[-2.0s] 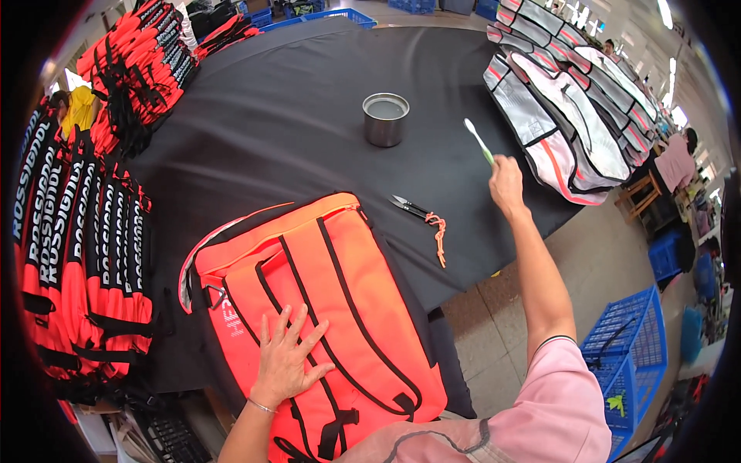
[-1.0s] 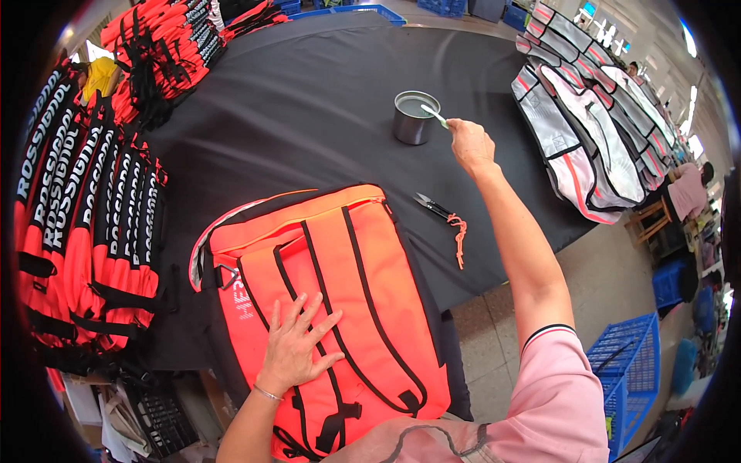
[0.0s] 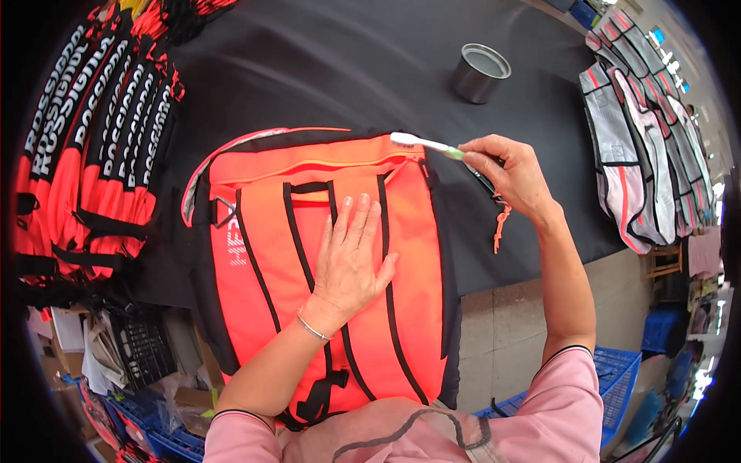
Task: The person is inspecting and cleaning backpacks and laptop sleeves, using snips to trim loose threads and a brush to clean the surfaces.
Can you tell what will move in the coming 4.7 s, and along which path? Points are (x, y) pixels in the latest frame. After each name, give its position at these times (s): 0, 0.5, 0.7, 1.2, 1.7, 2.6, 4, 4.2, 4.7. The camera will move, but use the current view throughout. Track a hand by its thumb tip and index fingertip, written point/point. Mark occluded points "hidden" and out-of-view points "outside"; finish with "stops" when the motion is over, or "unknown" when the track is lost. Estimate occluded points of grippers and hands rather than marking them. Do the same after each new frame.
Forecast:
white and green toothbrush: (446, 149) (418, 164) (426, 166) (374, 166) (404, 143) (282, 183) (333, 175) (330, 177) (301, 179)
left hand: (389, 255)/(374, 200) (390, 257)/(375, 207) (391, 261)/(378, 209) (393, 260)/(379, 210) (308, 270)/(283, 219) (316, 276)/(291, 227) (310, 280)/(293, 233) stops
right hand: (470, 155)/(465, 147) (442, 161)/(445, 157) (446, 163)/(451, 159) (397, 160)/(410, 153) (429, 141)/(431, 139) (311, 176)/(321, 170) (355, 168)/(370, 159) (351, 170)/(368, 160) (329, 166)/(341, 159)

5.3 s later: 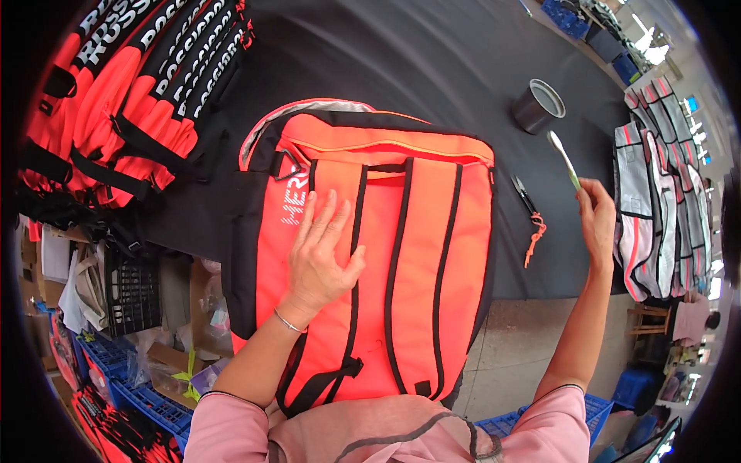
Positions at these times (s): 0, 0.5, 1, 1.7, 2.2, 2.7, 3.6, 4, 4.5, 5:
neon orange backpack with black trim: (370, 255) (370, 255) (362, 261) (343, 267) (345, 271) (337, 278) (466, 17) (380, 110) (370, 169) (346, 151)
white and green toothbrush: (571, 170) (580, 240) stops
left hand: (355, 249)/(346, 202) (252, 193)/(236, 166) (247, 239)/(219, 215) (233, 254)/(204, 231) (342, 284)/(325, 230) (235, 263)/(191, 243) (60, 97)/(108, 94) (117, 127)/(163, 120) (94, 141)/(140, 118) (83, 127)/(119, 107)
right hand: (580, 189)/(577, 183) (558, 202)/(560, 192) (422, 261)/(438, 247) (417, 258)/(438, 239) (429, 221)/(469, 197) (446, 237)/(461, 233) unknown

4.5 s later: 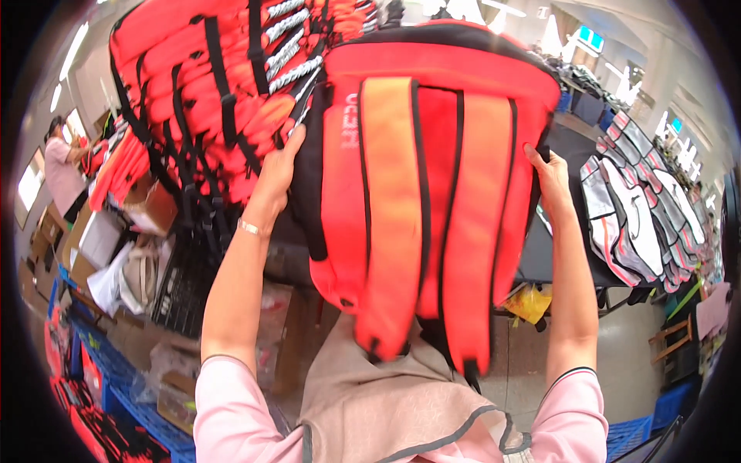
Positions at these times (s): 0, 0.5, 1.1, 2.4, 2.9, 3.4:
neon orange backpack with black trim: (423, 179) (412, 172) (402, 212) (384, 252) (447, 105) (225, 26)
left hand: (286, 134)/(304, 140) (280, 123)/(288, 129) (278, 119)/(302, 114) (302, 307)/(293, 293) (330, 22)/(332, 25) unknown
right hand: (533, 147)/(527, 147) (529, 134)/(524, 132) (524, 134)/(517, 139) (460, 277)/(477, 250) (566, 129)/(560, 125) unknown

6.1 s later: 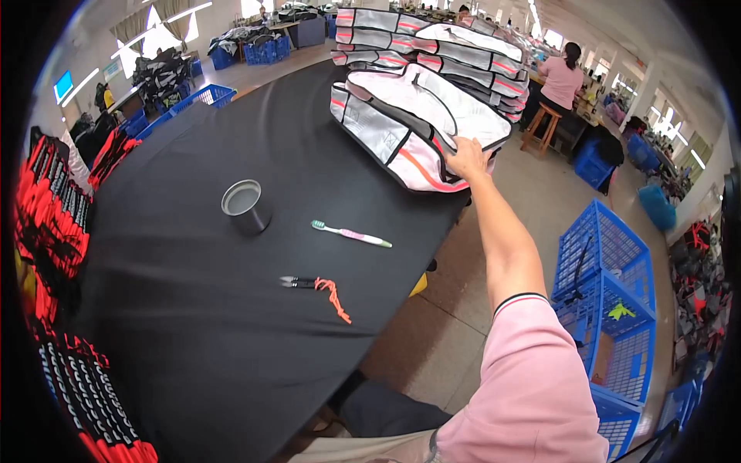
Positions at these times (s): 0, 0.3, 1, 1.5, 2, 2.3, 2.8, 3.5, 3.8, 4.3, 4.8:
black thread snips with orange cord: (301, 282) (301, 282) (301, 282) (301, 282) (301, 282) (301, 282) (301, 282) (255, 355) (238, 384) outside outside
pale pink and silver bag with black edging: (434, 113) (441, 115) (602, 62) hidden (104, 410) (134, 369) (190, 422) (195, 431) (208, 445) (213, 454) (227, 458)
right hand: (456, 148)/(459, 137) (460, 122)/(468, 129) outside unknown

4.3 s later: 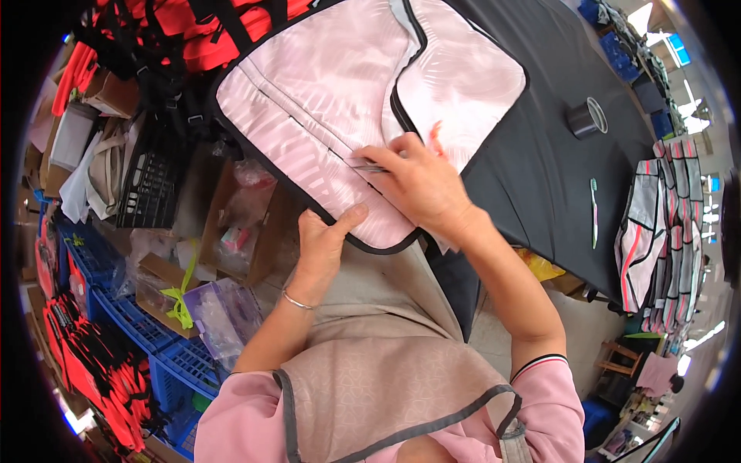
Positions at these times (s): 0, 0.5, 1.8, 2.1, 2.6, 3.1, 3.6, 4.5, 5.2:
black thread snips with orange cord: (376, 166) (388, 192) (423, 125) (434, 96) (502, 78) (586, 84) (430, 134) (345, 256) (391, 162)
pale pink and silver bag with black edging: (370, 116) (366, 133) (381, 88) (378, 68) (385, 55) (414, 88) (420, 86) (421, 131) (425, 137)
left hand: (364, 207)/(355, 188) (352, 216)/(350, 188) (419, 177)/(410, 146) (475, 185)/(462, 158) (480, 157)/(469, 161) (386, 218)/(377, 201) (348, 112)/(334, 105) (293, 132)/(320, 127) (348, 162)/(350, 135)
right hand: (387, 177)/(373, 151) (393, 203)/(404, 185) (433, 155)/(438, 129) (453, 119)/(446, 94) (499, 136)/(502, 81) (556, 106)/(553, 83) (413, 192)/(418, 131) (372, 236)/(364, 224) (391, 175)/(413, 158)

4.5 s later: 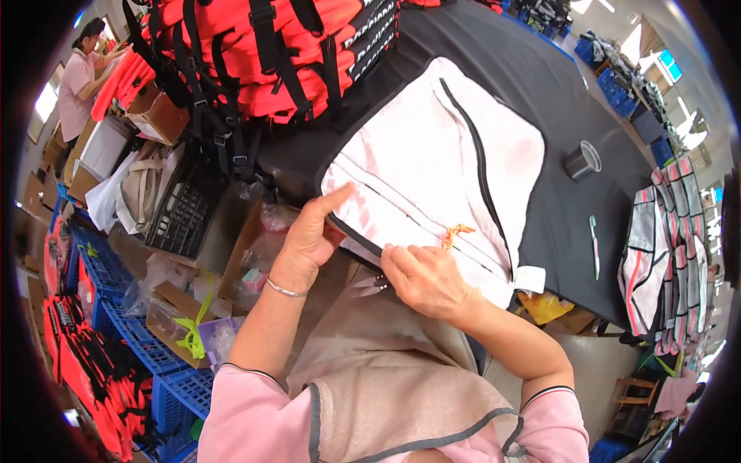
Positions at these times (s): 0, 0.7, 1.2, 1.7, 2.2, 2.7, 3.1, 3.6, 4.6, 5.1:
black thread snips with orange cord: (376, 284) (419, 204) (411, 198) (429, 192) (413, 190) (440, 226) (436, 221) (436, 219) (416, 195) (488, 258)
pale pink and silver bag with black edging: (438, 183) (439, 187) (437, 189) (434, 190) (435, 198) (438, 182) (437, 180) (440, 190) (445, 205) (452, 197)
left hand: (336, 178)/(355, 177) (380, 207)/(380, 185) unknown
right hand: (398, 269)/(392, 258) (416, 215)/(434, 202) (413, 209)/(433, 205) (415, 194)/(425, 195) (413, 189)/(411, 193) (440, 238)/(455, 227) (441, 233)/(455, 225) (441, 231)/(457, 227) (398, 201)/(406, 206) (482, 269)/(501, 258)

